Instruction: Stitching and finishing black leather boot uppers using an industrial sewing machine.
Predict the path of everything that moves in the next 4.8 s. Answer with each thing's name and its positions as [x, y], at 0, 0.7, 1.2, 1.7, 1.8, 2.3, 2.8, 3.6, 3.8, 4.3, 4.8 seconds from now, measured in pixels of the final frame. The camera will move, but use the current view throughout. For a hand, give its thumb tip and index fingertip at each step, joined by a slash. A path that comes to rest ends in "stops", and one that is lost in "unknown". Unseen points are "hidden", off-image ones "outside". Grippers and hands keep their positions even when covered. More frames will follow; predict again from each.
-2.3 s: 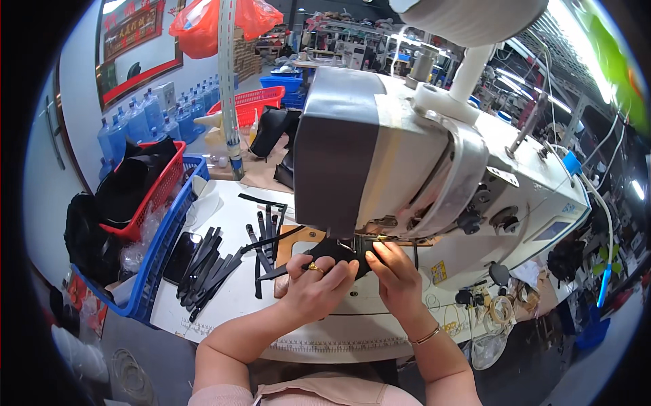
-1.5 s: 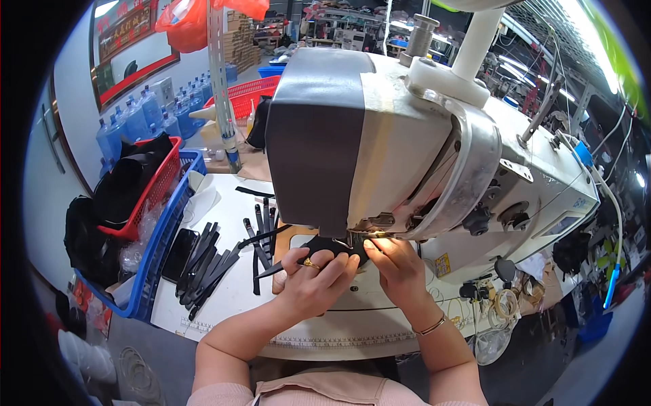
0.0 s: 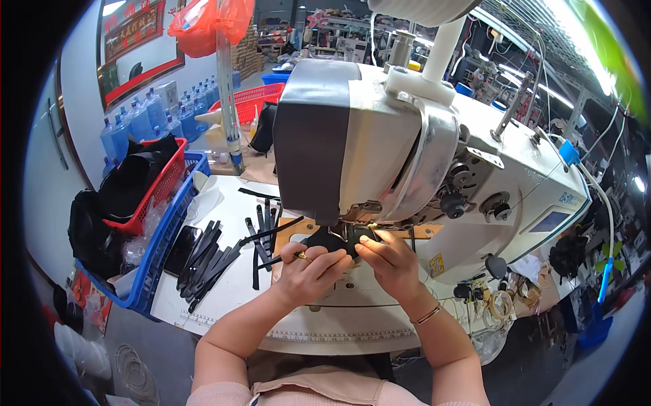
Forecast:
black leather boot upper: [338, 242] [341, 240] [337, 237] [335, 233] [334, 232] [336, 228] [336, 249] [335, 250] [334, 250] [333, 248] [336, 243]
left hand: [336, 265]/[346, 258] [333, 262]/[346, 252] [334, 260]/[347, 252] [331, 250]/[336, 242] [327, 245]/[330, 237] [325, 236]/[329, 238] [327, 272]/[338, 266] [322, 275]/[337, 264] [321, 275]/[338, 265] [324, 271]/[339, 260] [326, 262]/[340, 251]
right hand: [367, 256]/[359, 247] [372, 250]/[361, 239] [374, 246]/[361, 236] [375, 239]/[366, 228] [372, 236]/[368, 225] [370, 226]/[369, 220] [376, 255]/[367, 243] [374, 258]/[367, 243] [373, 258]/[367, 243] [376, 254]/[367, 239] [375, 246]/[367, 235]

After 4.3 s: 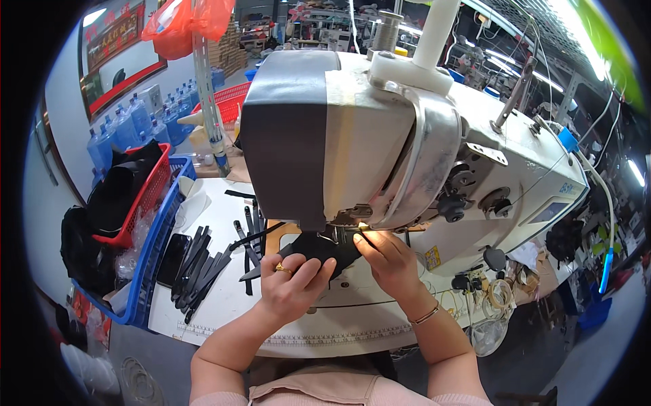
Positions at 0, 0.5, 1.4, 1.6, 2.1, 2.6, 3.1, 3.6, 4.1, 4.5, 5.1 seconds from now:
black leather boot upper: [323, 250] [326, 245] [321, 231] [323, 231] [399, 244] [390, 287] [388, 258] stops
left hand: [315, 275]/[330, 262] [316, 265]/[330, 254] [320, 250]/[324, 248] [316, 246]/[326, 244] [354, 273]/[361, 273] [347, 262]/[351, 269] [332, 246]/[329, 247] [334, 254]/[327, 259] [329, 245]/[325, 248] stops
right hand: [368, 252]/[358, 238] [367, 244]/[358, 233] [367, 229]/[361, 224] [359, 225]/[362, 212] [372, 275]/[369, 268] [442, 316]/[457, 290] [431, 279]/[438, 256] [433, 267]/[436, 244] [433, 264]/[436, 241] [435, 260]/[441, 238] [495, 256]/[493, 251]

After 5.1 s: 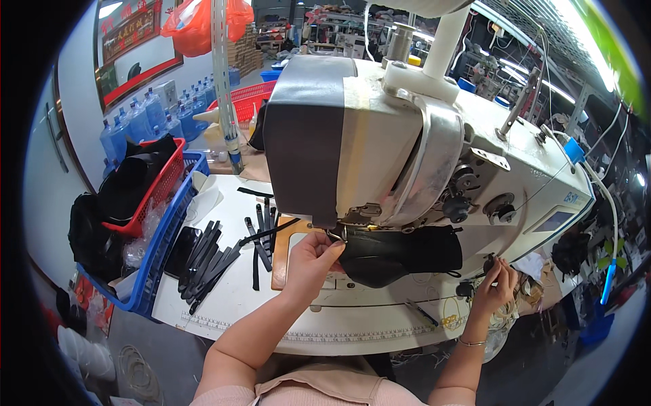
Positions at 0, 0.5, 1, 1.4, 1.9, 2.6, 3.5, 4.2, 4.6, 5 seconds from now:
black leather boot upper: [397, 255] [395, 253] [391, 260] [391, 270] [387, 277] [371, 293] [360, 296] [365, 294] [358, 295] [395, 267]
left hand: [340, 242]/[335, 244] [338, 241]/[335, 242] [337, 240]/[334, 240] [339, 247]/[333, 242] [343, 252]/[337, 241] [337, 242]/[338, 231] [330, 233]/[333, 224] [332, 229]/[332, 220] [330, 213]/[328, 207] [333, 238]/[334, 240]
right hand: [500, 263]/[499, 258] [467, 259]/[466, 241] [447, 276]/[441, 262] [449, 289]/[439, 280] [442, 290]/[432, 282] [432, 308]/[413, 294] [415, 323]/[404, 304] [413, 314]/[424, 282] [394, 341]/[381, 317] [440, 249]/[434, 245]

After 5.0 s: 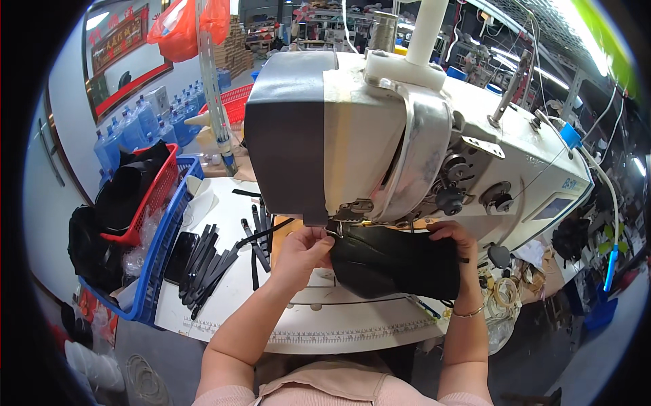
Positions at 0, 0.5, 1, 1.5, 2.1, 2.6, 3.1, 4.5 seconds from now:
black leather boot upper: [393, 263] [396, 255] [392, 272] [375, 294] [355, 308] stops
small thread snips: [426, 308] [426, 308] hidden hidden [363, 294] [354, 289] [370, 289] [344, 295]
left hand: [329, 237]/[330, 239] [329, 240]/[328, 241] [336, 246]/[335, 245] [334, 262]/[336, 256] [328, 287]/[329, 279] [326, 290]/[335, 278] [326, 285]/[332, 278] [328, 281]/[324, 269]
right hand: [438, 242]/[432, 238] [438, 217]/[430, 216] [447, 297]/[445, 293] [454, 301]/[456, 295] [367, 302]/[369, 284] [357, 298]/[359, 279] [364, 295]/[371, 279] [352, 299]/[352, 288]

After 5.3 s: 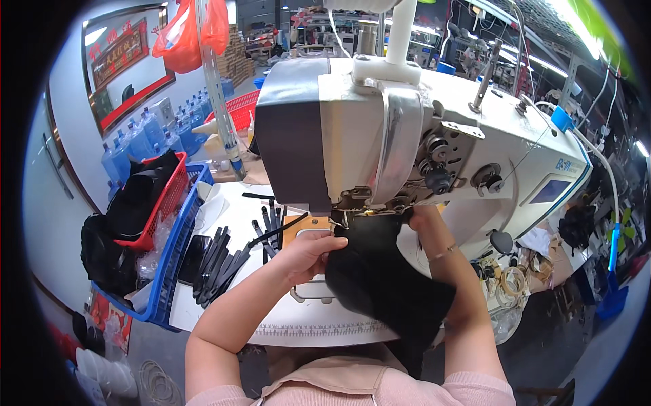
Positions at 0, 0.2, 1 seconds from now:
black leather boot upper: [381, 279] [382, 255] [403, 247]
left hand: [352, 236]/[356, 238] [328, 227]/[331, 222] [341, 232]/[342, 232]
right hand: [399, 157]/[396, 161] [406, 199]/[402, 205] [447, 258]/[456, 261]

